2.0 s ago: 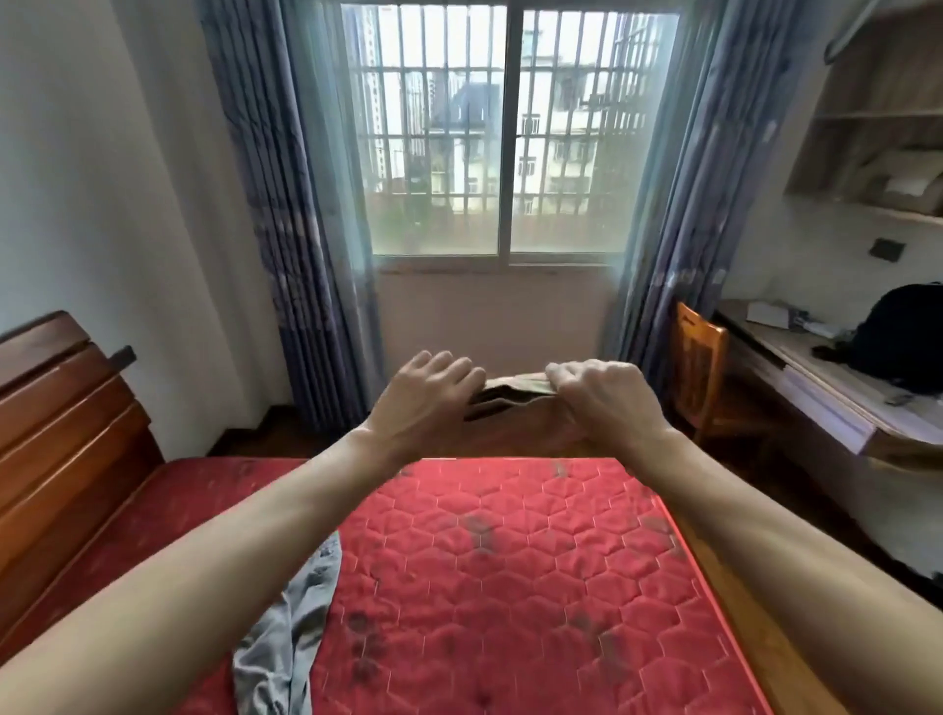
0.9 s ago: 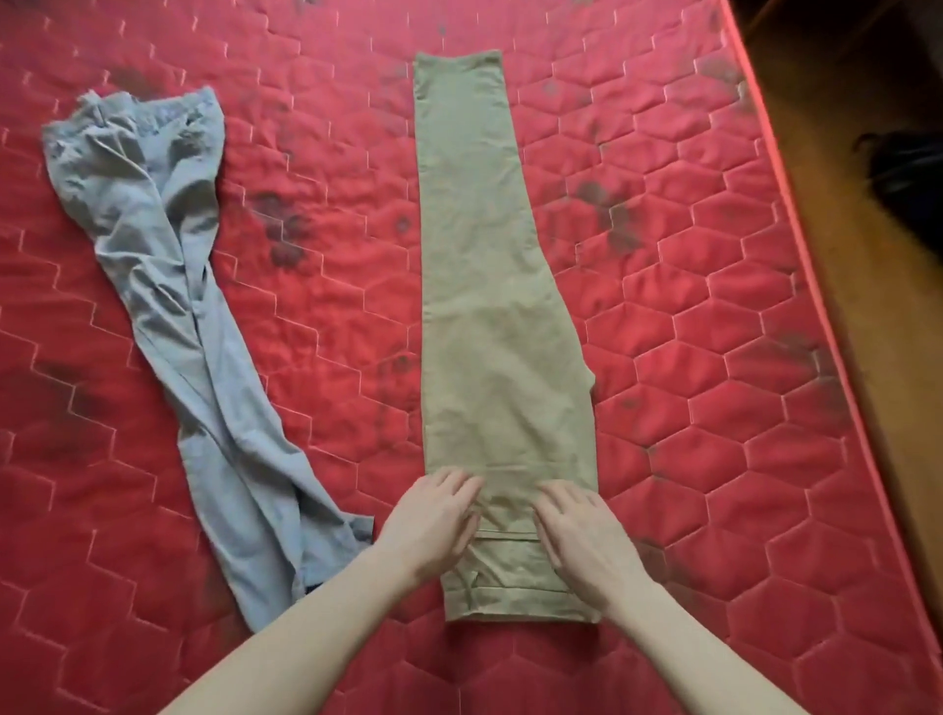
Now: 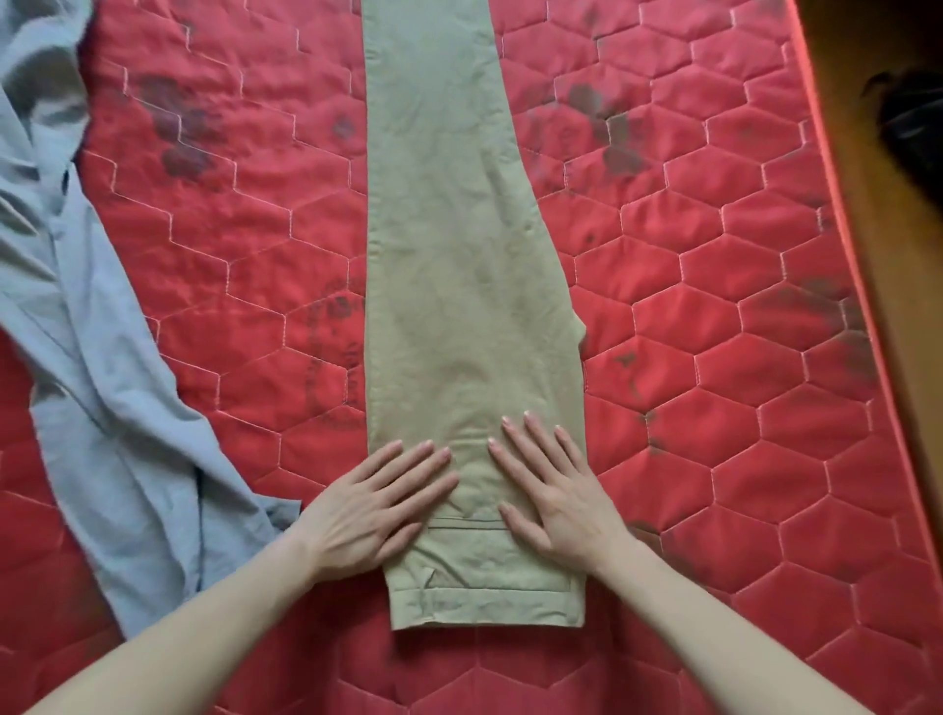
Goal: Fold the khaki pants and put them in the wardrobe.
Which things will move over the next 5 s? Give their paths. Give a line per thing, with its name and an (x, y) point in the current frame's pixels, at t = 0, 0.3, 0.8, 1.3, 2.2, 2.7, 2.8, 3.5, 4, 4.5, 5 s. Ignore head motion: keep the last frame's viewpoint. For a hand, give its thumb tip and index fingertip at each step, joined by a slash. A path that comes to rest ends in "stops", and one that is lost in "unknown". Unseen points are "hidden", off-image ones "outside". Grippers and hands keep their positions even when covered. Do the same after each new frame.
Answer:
khaki pants: (469, 302) (469, 302) (469, 302) (469, 339) (459, 316) (455, 306) (455, 306) (455, 306) (457, 319) (446, 330) (441, 316)
left hand: (419, 521)/(450, 468) (363, 573)/(444, 513) (415, 531)/(464, 497) (425, 583)/(460, 534) (395, 401)/(376, 443) (451, 455)/(444, 400) (450, 458)/(444, 399) (329, 434)/(388, 389) (379, 458)/(407, 389) (365, 421)/(372, 425) (352, 364)/(346, 408)
right hand: (505, 502)/(497, 440) (553, 584)/(509, 510) (557, 499)/(508, 488) (565, 539)/(530, 546) (563, 409)/(563, 426) (471, 437)/(474, 384) (472, 438)/(477, 381) (576, 445)/(535, 398) (548, 431)/(521, 386) (517, 465)/(530, 439) (535, 332)/(542, 370)

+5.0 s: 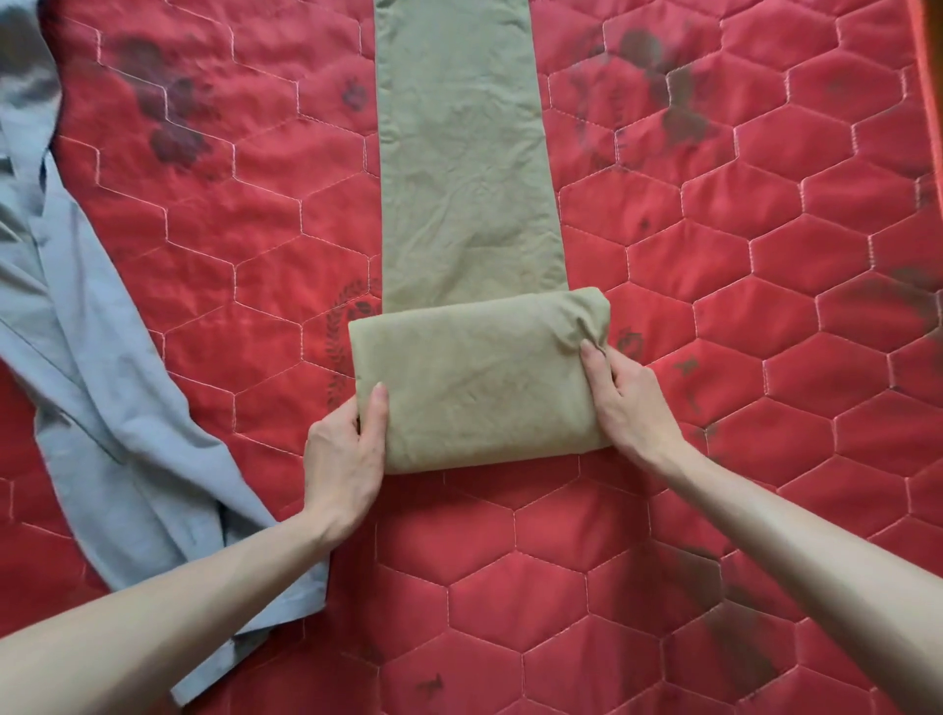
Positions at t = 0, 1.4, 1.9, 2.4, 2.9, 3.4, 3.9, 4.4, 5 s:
khaki pants: (479, 332) (482, 299) (486, 335) (497, 360) (484, 320) (484, 315) (484, 315) (486, 351) (476, 310)
left hand: (380, 386)/(376, 438) (348, 389)/(409, 351) (391, 454)/(427, 382) (389, 393)/(403, 395) (405, 332)/(393, 332) (467, 389)/(464, 327) (353, 371)/(408, 338) (394, 430)/(415, 336) (351, 343)/(354, 324)
right hand: (585, 345)/(593, 387) (637, 369)/(569, 344) (642, 431)/(568, 382) (649, 399)/(645, 398) (624, 320)/(620, 316) (509, 353)/(525, 294) (653, 351)/(589, 312) (590, 410)/(557, 347) (605, 334)/(595, 329)

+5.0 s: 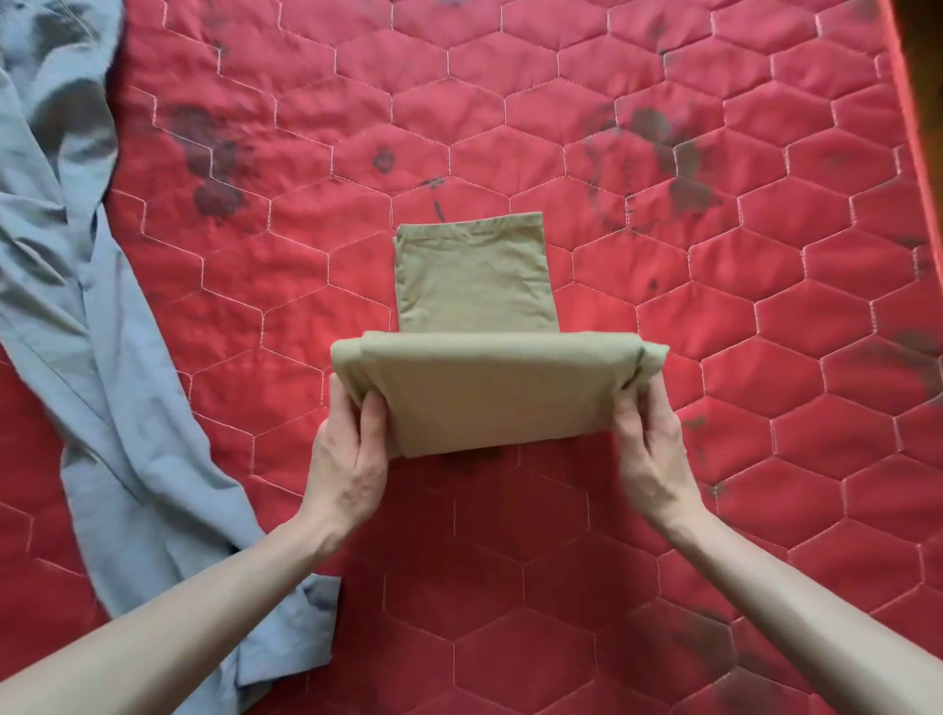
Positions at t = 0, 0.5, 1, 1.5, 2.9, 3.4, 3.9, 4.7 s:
khaki pants: (494, 369) (481, 335) (480, 334) (482, 354) (458, 308) (435, 250) hidden hidden
left hand: (375, 398)/(377, 378) (427, 331)/(387, 335) (361, 386)/(401, 324) (412, 385)/(399, 345) (405, 318)/(393, 324) (329, 293)/(293, 263) unknown
right hand: (618, 398)/(608, 390) (545, 328)/(589, 294) (564, 414)/(565, 321) (571, 388)/(590, 349) (501, 306)/(531, 300) (528, 259)/(564, 238) unknown

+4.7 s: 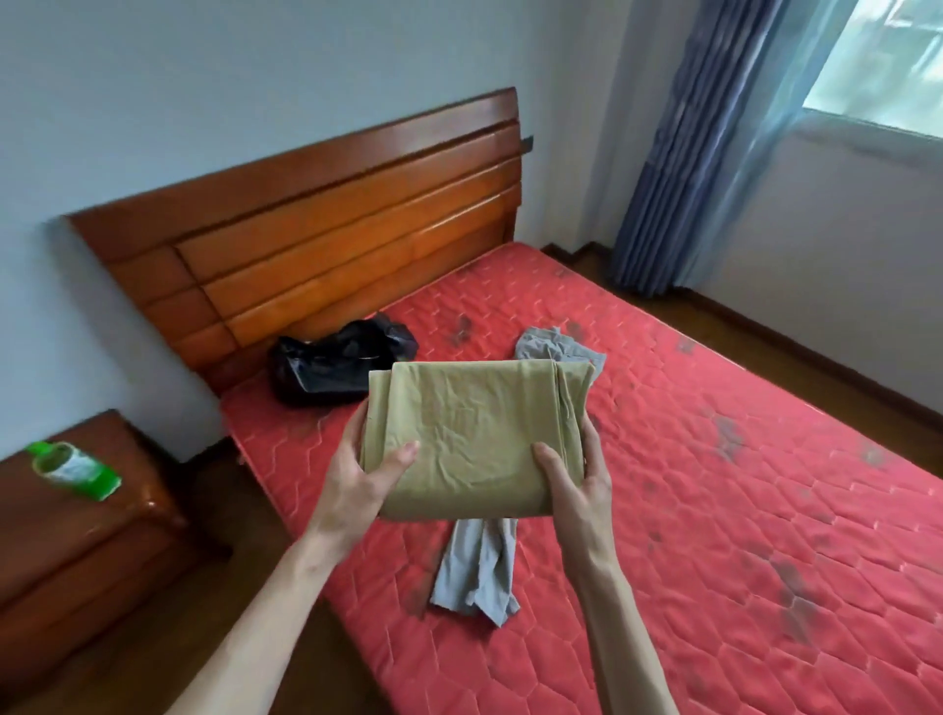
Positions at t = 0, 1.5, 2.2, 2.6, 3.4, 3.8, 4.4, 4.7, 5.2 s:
khaki pants: (474, 438) outside outside outside outside outside outside outside outside
left hand: (423, 444)/(386, 394) outside outside outside outside outside outside outside outside
right hand: (537, 443)/(568, 401) outside outside outside outside outside outside outside outside

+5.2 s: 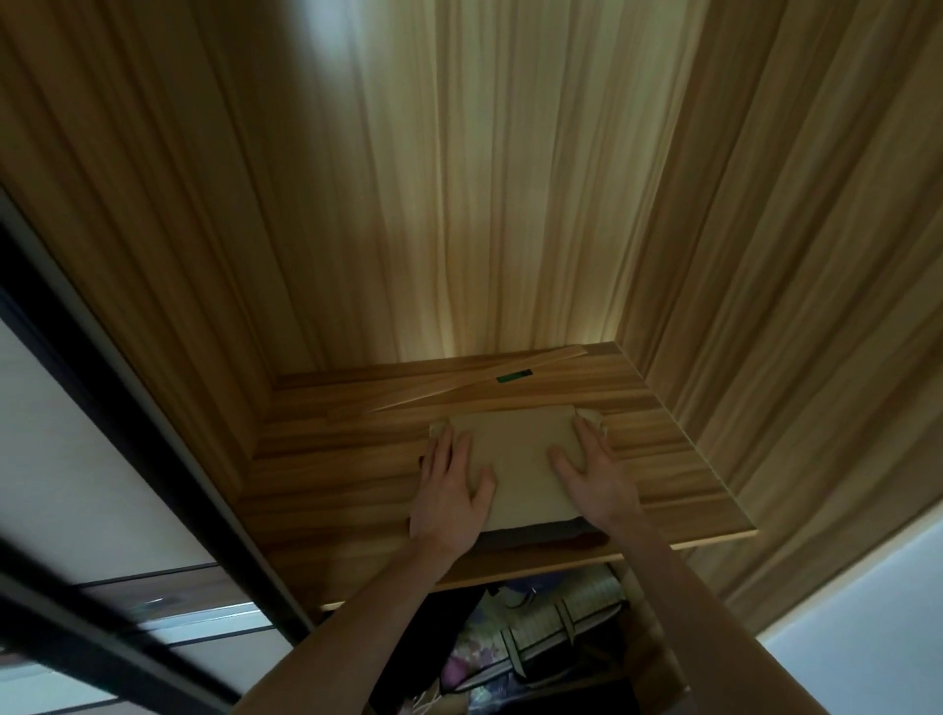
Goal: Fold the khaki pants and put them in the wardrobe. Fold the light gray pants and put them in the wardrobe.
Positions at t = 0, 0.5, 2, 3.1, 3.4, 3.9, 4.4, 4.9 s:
left hand: (488, 465)/(463, 429) (439, 466)/(418, 423) unknown
right hand: (550, 445)/(577, 414) (536, 470)/(560, 424) unknown

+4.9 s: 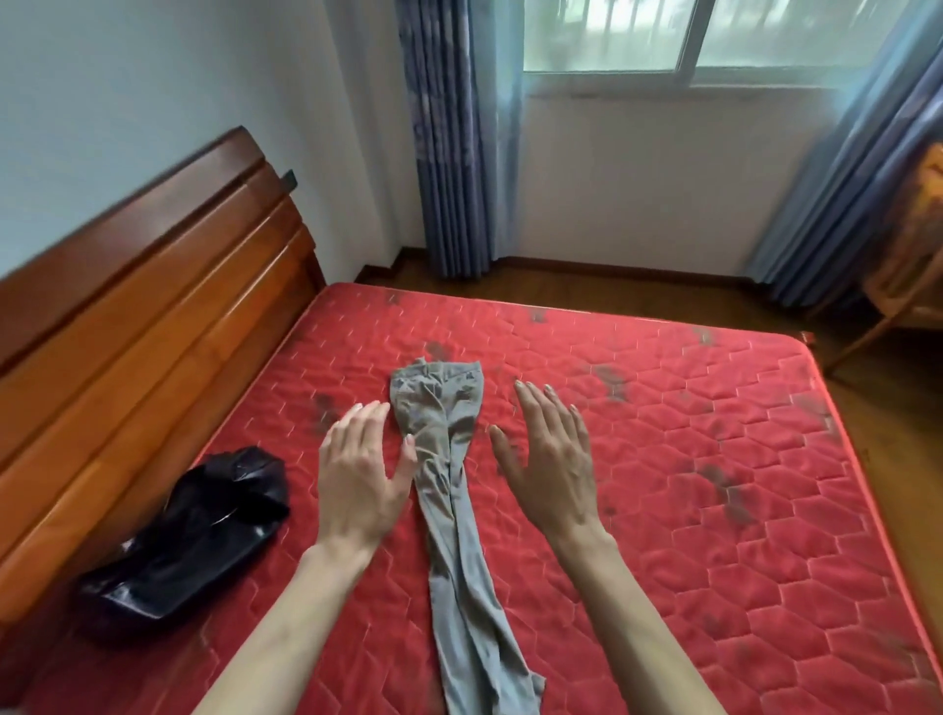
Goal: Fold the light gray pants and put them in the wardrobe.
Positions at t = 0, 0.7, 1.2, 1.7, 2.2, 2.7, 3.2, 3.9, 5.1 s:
light gray pants: (449, 516) (449, 516) (449, 516) (441, 455) (456, 543) (454, 540) (454, 527) (506, 420) (607, 368)
left hand: (409, 434)/(384, 410) (409, 415)/(398, 402) (424, 432)/(417, 427) (433, 453)/(431, 459) (443, 576)/(443, 586) (442, 468)/(428, 461) (409, 458)/(405, 461) (439, 363)/(435, 364) (539, 185)/(535, 204)
right hand: (497, 426)/(522, 384) (477, 425)/(496, 403) (463, 451)/(477, 440) (464, 452)/(465, 459) (474, 564)/(486, 576) (495, 479)/(519, 476) (505, 459)/(510, 462) (595, 358)/(593, 357) (760, 217)/(784, 257)

